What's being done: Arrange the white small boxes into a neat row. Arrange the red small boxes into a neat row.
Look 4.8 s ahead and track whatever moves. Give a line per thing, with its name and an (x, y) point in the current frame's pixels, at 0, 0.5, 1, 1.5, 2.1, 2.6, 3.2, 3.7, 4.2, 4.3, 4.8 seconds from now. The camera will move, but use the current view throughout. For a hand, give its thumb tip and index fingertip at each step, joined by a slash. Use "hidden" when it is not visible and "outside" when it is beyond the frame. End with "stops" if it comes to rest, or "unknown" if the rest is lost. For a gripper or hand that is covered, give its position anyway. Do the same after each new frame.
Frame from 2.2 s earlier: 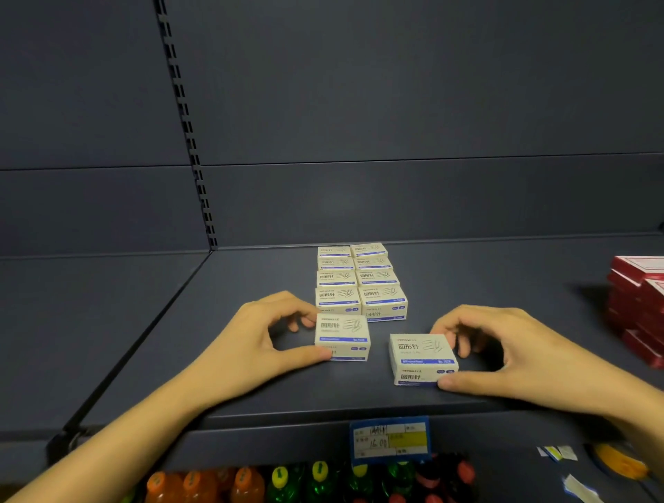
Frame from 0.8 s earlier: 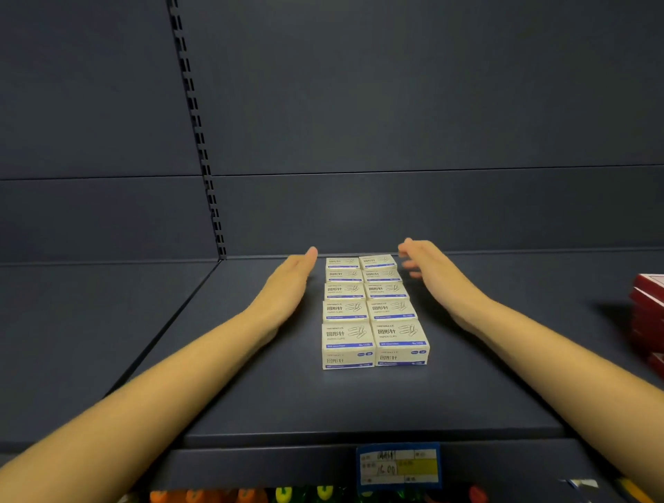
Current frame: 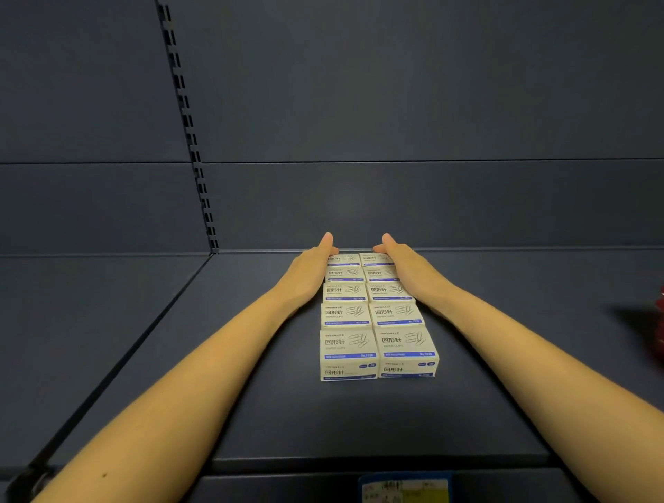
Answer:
red staple box: hidden hidden hidden hidden hidden outside outside (550, 272) (549, 267) (549, 267) (619, 270)
red staple box: hidden hidden hidden hidden (633, 311) (633, 311) outside (570, 246) (552, 271) (557, 270) (610, 272)
left hand: (331, 233)/(345, 251) (335, 235)/(353, 257) (332, 276)/(359, 303) (353, 271)/(367, 265) (630, 288)/(608, 283) outside outside/(644, 266) (535, 273)/(521, 269) (527, 269)/(516, 258) (526, 269)/(516, 257) (587, 254)/(578, 251)
right hand: (383, 234)/(369, 256) (384, 239)/(371, 262) (418, 278)/(399, 301) (426, 273)/(394, 284) outside/(654, 273) outside outside outside/(641, 241) (594, 271)/(579, 256) (594, 271)/(580, 256) (644, 255)/(623, 244)

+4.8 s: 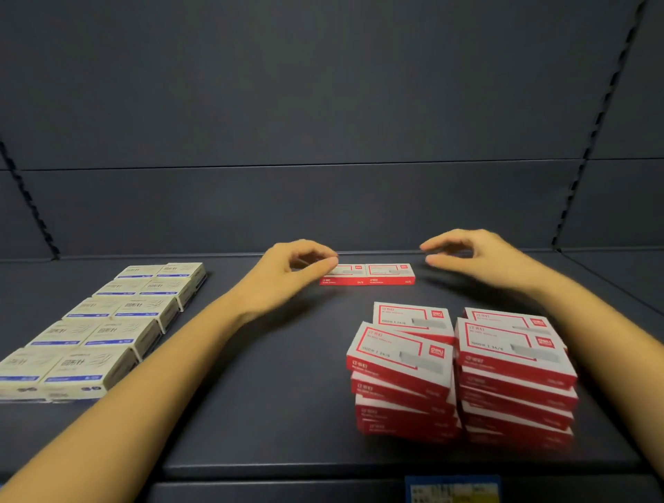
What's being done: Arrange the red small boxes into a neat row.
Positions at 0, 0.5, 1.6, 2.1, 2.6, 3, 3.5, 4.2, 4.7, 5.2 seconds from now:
red staple box: (400, 358) (400, 358) (337, 263) stops
red staple box: (515, 353) (510, 349) (401, 251) (389, 264) stops
red staple box: (413, 319) (413, 319) (413, 319) (413, 319) (413, 319) (413, 319) (409, 320) (334, 293) (343, 291) (346, 302)
red staple box: (511, 320) (511, 320) (511, 320) (511, 320) (511, 320) (511, 320) (515, 330) (404, 284) (395, 290) (396, 298)
left hand: (338, 260)/(343, 257) (371, 368)/(386, 332) (327, 267)/(328, 256) (331, 267)/(336, 252) (335, 250)/(332, 238) (379, 321)/(392, 293) (384, 326)/(397, 304) (323, 294)/(322, 281) (329, 297)/(326, 279) (361, 291)/(356, 286)
right hand: (425, 260)/(417, 249) (570, 392)/(503, 315) (410, 259)/(404, 246) (397, 269)/(394, 253) (423, 252)/(416, 236) (526, 299)/(492, 281) (556, 358)/(516, 319) (420, 289)/(412, 273) (409, 296)/(409, 278) (436, 267)/(425, 259)

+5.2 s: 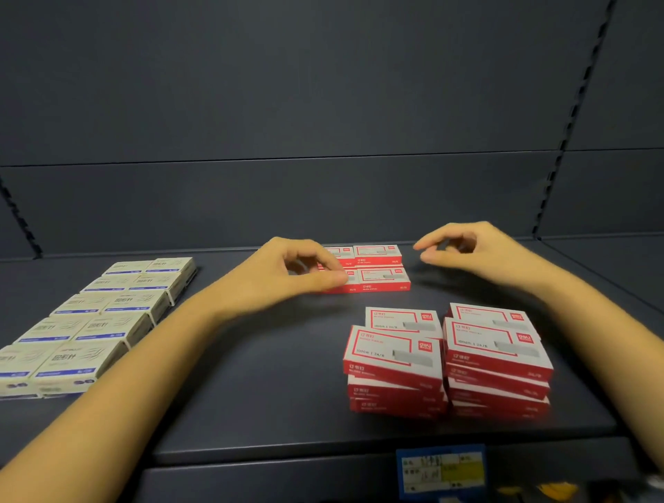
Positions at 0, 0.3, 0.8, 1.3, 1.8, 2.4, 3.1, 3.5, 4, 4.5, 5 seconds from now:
red staple box: (393, 356) (393, 356) (387, 344) (325, 262) (333, 274) stops
red staple box: (497, 348) (497, 348) (495, 347) (444, 290) (393, 267) (383, 269) stops
red staple box: (403, 320) (403, 320) (403, 320) (403, 320) (403, 320) (403, 320) (404, 327) (398, 320) (339, 291) (332, 299) (336, 299)
red staple box: (492, 317) (492, 317) (492, 317) (492, 317) (492, 317) (492, 317) (490, 324) (492, 324) (443, 289) (398, 297) (390, 297)
left hand: (351, 278)/(346, 274) (348, 362)/(371, 325) (359, 354)/(365, 326) (310, 272)/(309, 259) (319, 278)/(317, 264) (322, 273)/(312, 254) (367, 338)/(380, 307) (371, 332)/(380, 305) (323, 299)/(329, 280) (313, 314)/(310, 295) (319, 314)/(316, 293)
right hand: (422, 255)/(412, 247) (484, 283)/(461, 279) (553, 393)/(493, 321) (473, 308)/(445, 277) (403, 271)/(394, 252) (394, 268)/(394, 255) (525, 326)/(491, 305) (533, 354)/(494, 314) (477, 304)/(452, 282) (415, 302)/(408, 283) (405, 304)/(404, 283)

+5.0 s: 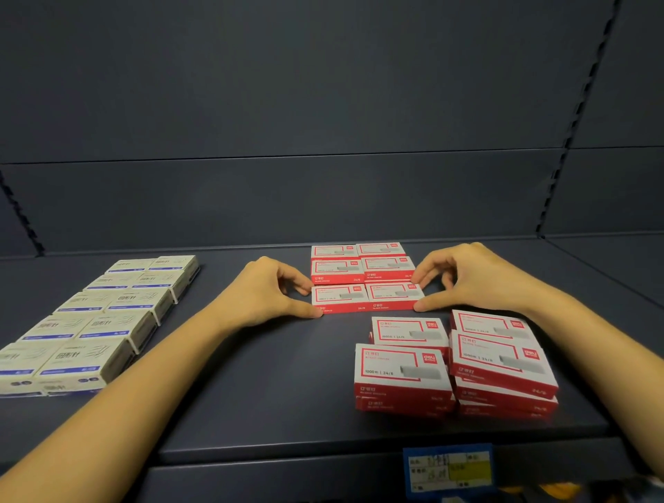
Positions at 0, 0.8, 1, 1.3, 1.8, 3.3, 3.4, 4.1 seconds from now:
red staple box: (340, 298) (356, 298) (356, 298) (356, 298) (356, 298) hidden hidden hidden
red staple box: (403, 371) (403, 372) (403, 373) (388, 331) (339, 283) (349, 291) stops
red staple box: (502, 363) (502, 363) (501, 362) (501, 360) (417, 278) (395, 289) stops
red staple box: (409, 332) (409, 332) (409, 332) (409, 332) (409, 332) (412, 336) (412, 337) (332, 316)
red staple box: (492, 325) (492, 325) (492, 325) (492, 325) (492, 325) (492, 325) (498, 335) (432, 300)
left hand: (324, 312)/(320, 291) (364, 393)/(371, 345) (369, 390)/(374, 349) (362, 342)/(366, 311) (325, 289)/(323, 278) (383, 345)/(392, 317) (388, 343)/(397, 316) (319, 325)/(324, 297)
right hand: (410, 302)/(409, 281) (539, 363)/(496, 325) (563, 402)/(501, 335) (552, 394)/(503, 341) (435, 287)/(423, 271) (535, 338)/(498, 310) (539, 344)/(500, 312) (445, 317)/(436, 283)

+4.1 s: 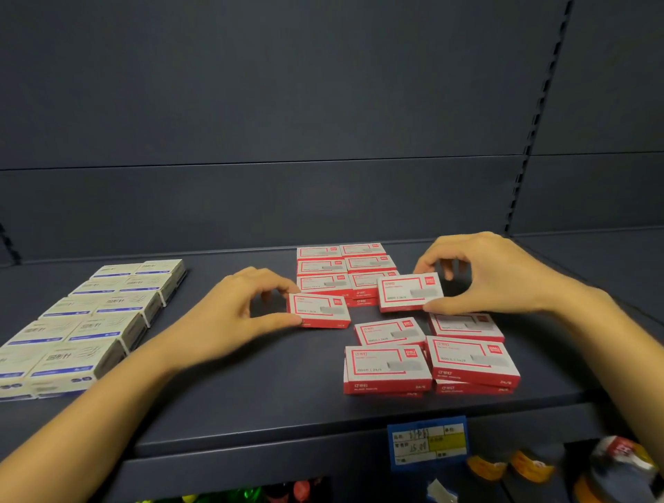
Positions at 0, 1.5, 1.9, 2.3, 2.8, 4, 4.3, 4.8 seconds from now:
red staple box: (319, 309) (327, 323) stops
red staple box: (410, 291) (384, 314) stops
red staple box: (390, 333) (388, 334) (389, 334) (390, 336) (382, 326) (316, 308) (319, 307) (325, 304)
red staple box: (467, 326) (467, 326) (461, 324) (462, 324) (463, 320) (388, 303) stops
left hand: (307, 319)/(311, 293) (356, 344)/(365, 321) (365, 340)/(368, 323) (365, 356)/(372, 332) (363, 338)/(362, 311) (304, 334)/(299, 307) (305, 329)/(306, 302) (324, 312)/(306, 287)
right hand: (422, 308)/(413, 277) (478, 325)/(454, 304) (480, 339)/(455, 318) (480, 340)/(455, 320) (479, 335)/(457, 315) (418, 325)/(402, 293) (416, 321)/(402, 290) (437, 306)/(421, 287)

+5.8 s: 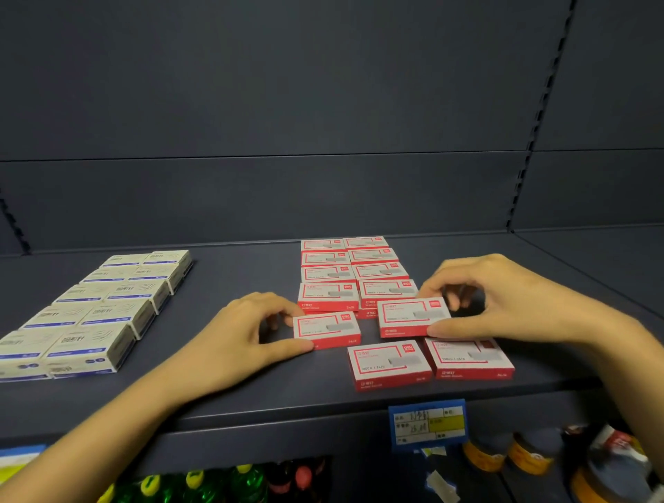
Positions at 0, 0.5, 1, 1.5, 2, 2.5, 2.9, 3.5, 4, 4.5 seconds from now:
red staple box: (327, 329) (326, 327) (327, 341) (327, 341) (327, 341) (327, 341) (327, 341) (327, 341) (327, 341) (339, 343)
red staple box: (413, 316) (397, 326) (398, 332) stops
red staple box: (389, 364) (389, 364) (394, 363) (320, 315) (319, 320) (320, 322) (320, 322) (320, 322) (320, 322) (339, 322)
red staple box: (469, 358) (469, 358) (468, 356) (455, 334) (398, 317) stops
left hand: (315, 345)/(316, 319) (339, 344)/(321, 316) (388, 390)/(369, 350) (308, 338)/(308, 308) (306, 341)/(293, 311) (289, 221)/(297, 229) (312, 218)/(328, 236) (315, 217)/(338, 240) (275, 244)/(292, 250) (313, 262)/(342, 275)
right hand: (435, 331)/(411, 300) (432, 329)/(408, 299) (500, 376)/(460, 325) (479, 356)/(453, 325) (421, 333)/(398, 298) (395, 232)/(388, 237) (372, 218)/(360, 230) (366, 220)/(348, 243) (421, 235)/(404, 245) (407, 245)/(388, 275)

